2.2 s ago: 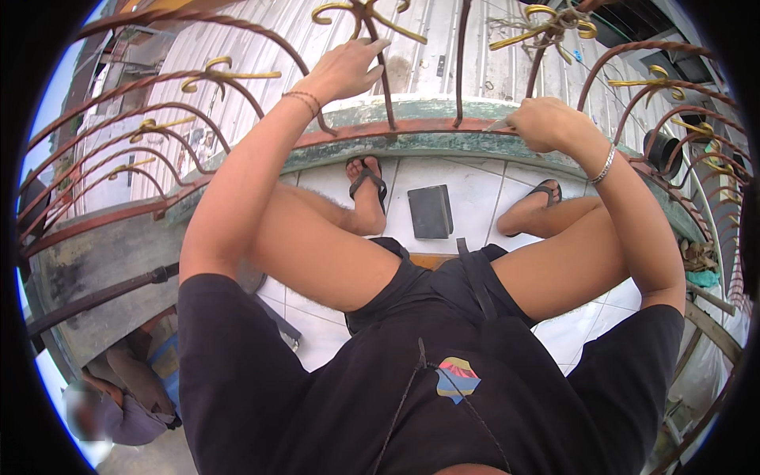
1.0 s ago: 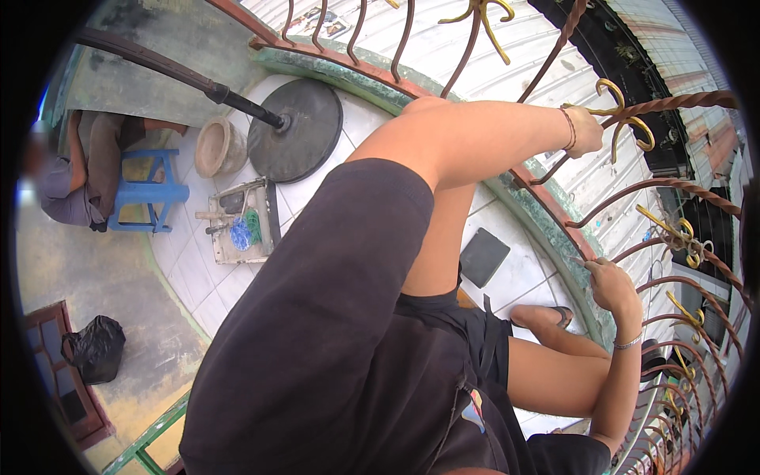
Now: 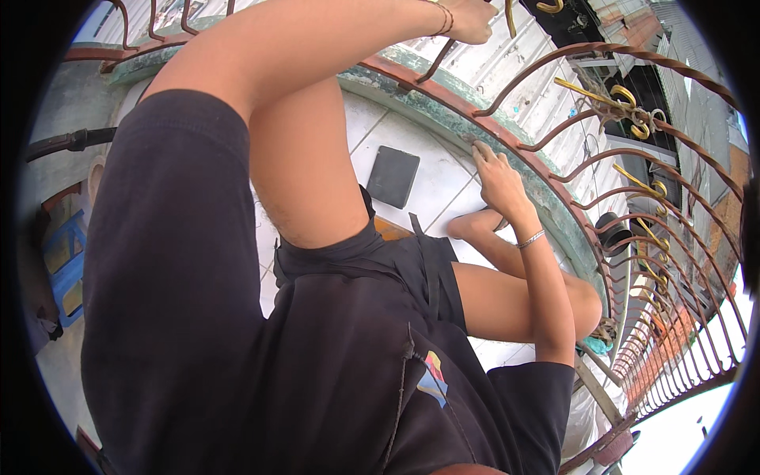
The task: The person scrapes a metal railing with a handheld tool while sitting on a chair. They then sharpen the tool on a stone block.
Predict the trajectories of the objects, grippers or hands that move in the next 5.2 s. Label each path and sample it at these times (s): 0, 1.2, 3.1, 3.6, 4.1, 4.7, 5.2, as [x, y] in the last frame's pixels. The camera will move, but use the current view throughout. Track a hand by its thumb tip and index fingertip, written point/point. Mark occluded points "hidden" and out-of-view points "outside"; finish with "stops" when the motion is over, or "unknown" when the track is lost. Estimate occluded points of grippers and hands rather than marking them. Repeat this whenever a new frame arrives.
small metal paint scraper: [480, 150] [436, 116] [441, 119] [454, 124] stops
left hand: [481, 27]/[479, 19] [470, 25]/[489, 26] [463, 27]/[481, 21] stops
right hand: [489, 178]/[476, 150] [444, 143]/[444, 114] [434, 143]/[441, 116] [443, 146]/[452, 118] stops

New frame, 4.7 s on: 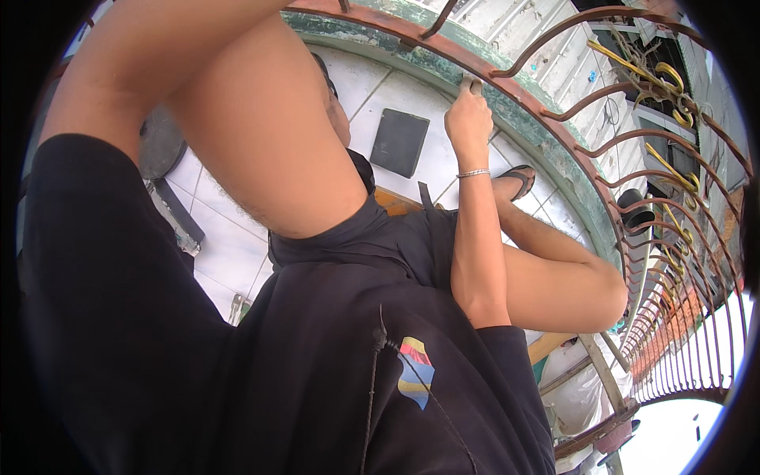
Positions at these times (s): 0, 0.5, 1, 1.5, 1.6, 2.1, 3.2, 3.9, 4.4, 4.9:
small metal paint scraper: [470, 84] [467, 87] [461, 90] [473, 89] [469, 93] [480, 89] [476, 91] [476, 86] [481, 106] [506, 127]
right hand: [463, 107]/[470, 82] [459, 108]/[467, 83] [456, 114]/[462, 87] [464, 108]/[473, 82] [463, 113]/[472, 88] [471, 110]/[478, 85] [467, 107]/[473, 91] [466, 104]/[474, 84] [470, 125]/[482, 104] [489, 141]/[497, 125]

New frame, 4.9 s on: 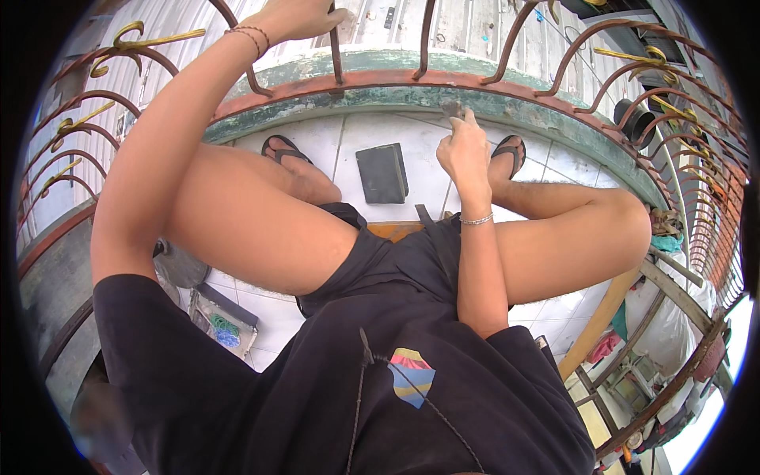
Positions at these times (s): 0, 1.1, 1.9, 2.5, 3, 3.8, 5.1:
small metal paint scraper: [454, 113] [429, 107] [402, 104] [405, 112] [407, 97] [405, 75] [400, 105]
left hand: [330, 11]/outside outside [344, 6]/outside [361, 24]/outside [197, 9]/outside outside/[433, 5] [398, 95]/[413, 108]
right hand: [446, 134]/[447, 115] [428, 131]/[425, 119] [409, 126]/[404, 110] [413, 119]/[411, 108] [405, 111]/[401, 92] [402, 90]/[401, 83] [397, 125]/[396, 124]

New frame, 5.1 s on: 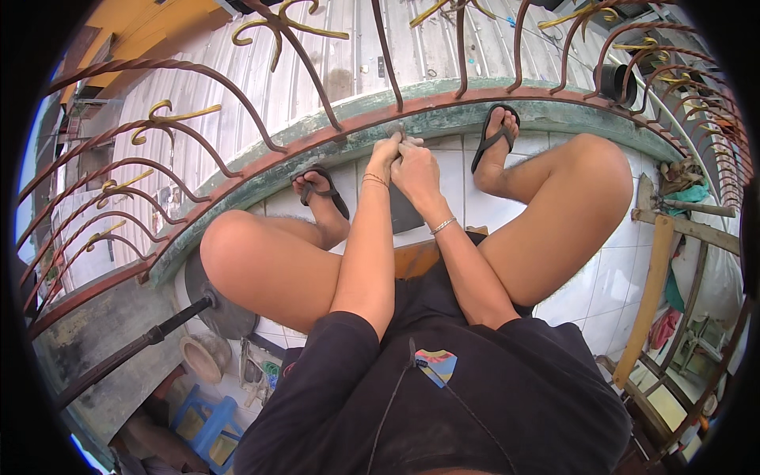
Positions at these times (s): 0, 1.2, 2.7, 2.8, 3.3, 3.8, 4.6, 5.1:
small metal paint scraper: [400, 138] [388, 145] [387, 137] [386, 145] [380, 146] [386, 137] [398, 132] [396, 143]
left hand: [398, 131]/[414, 140] [388, 134]/[404, 148] [388, 132]/[400, 148] [385, 135]/[396, 150] [375, 141]/[382, 156] [386, 128]/[403, 143] [402, 124]/[413, 130] [396, 136]/[410, 135]

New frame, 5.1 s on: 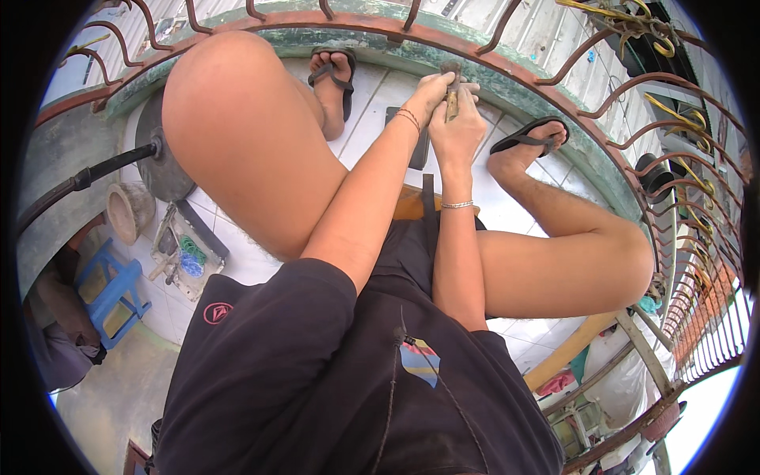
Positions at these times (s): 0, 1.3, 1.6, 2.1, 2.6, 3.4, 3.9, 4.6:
small metal paint scraper: [451, 81] [464, 93] [463, 91] [462, 88] [476, 90] [478, 91] [476, 84] [476, 95]
left hand: [452, 74]/[465, 82] [466, 80]/[471, 96] [466, 79]/[471, 95] [469, 75]/[470, 94] [476, 79]/[478, 96] [476, 89]/[478, 105] [474, 83]/[475, 100] [475, 89]/[471, 103]
right hand: [447, 103]/[455, 92] [458, 104]/[451, 107] [458, 105]/[450, 112] [456, 103]/[448, 110] [470, 104]/[458, 111] [475, 108]/[472, 104] [473, 101]/[472, 96] [478, 107]/[474, 105]

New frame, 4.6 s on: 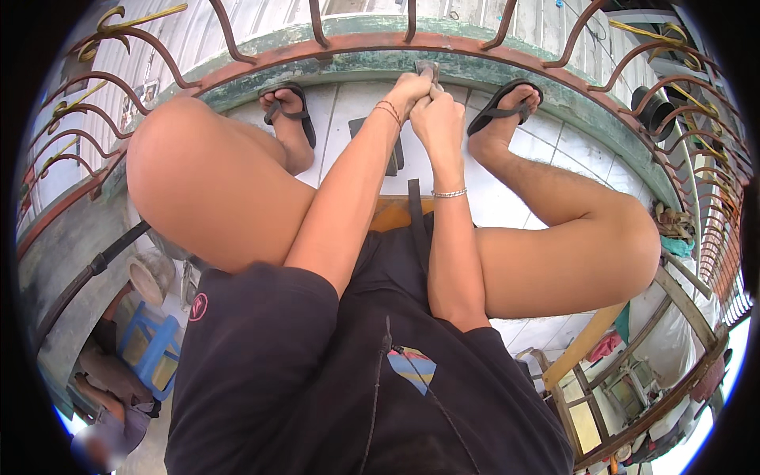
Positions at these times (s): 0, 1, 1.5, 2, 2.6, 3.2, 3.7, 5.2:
small metal paint scraper: [427, 76] [439, 67] [466, 80] [446, 79] [425, 75] [429, 73] [425, 66] [426, 66]
left hand: [429, 69]/[430, 84] [417, 54]/[409, 68] [417, 83]/[421, 59] [384, 56]/[376, 37] [419, 67]/[430, 78] [422, 62]/[440, 78] [422, 54]/[434, 68] [430, 61]/[437, 72]
right hand: [426, 91]/[425, 88] [441, 82]/[443, 71] [460, 95]/[467, 88] [437, 99]/[443, 99] [411, 108]/[428, 82] [418, 105]/[426, 89] [418, 100]/[424, 83] [422, 79]/[419, 79]

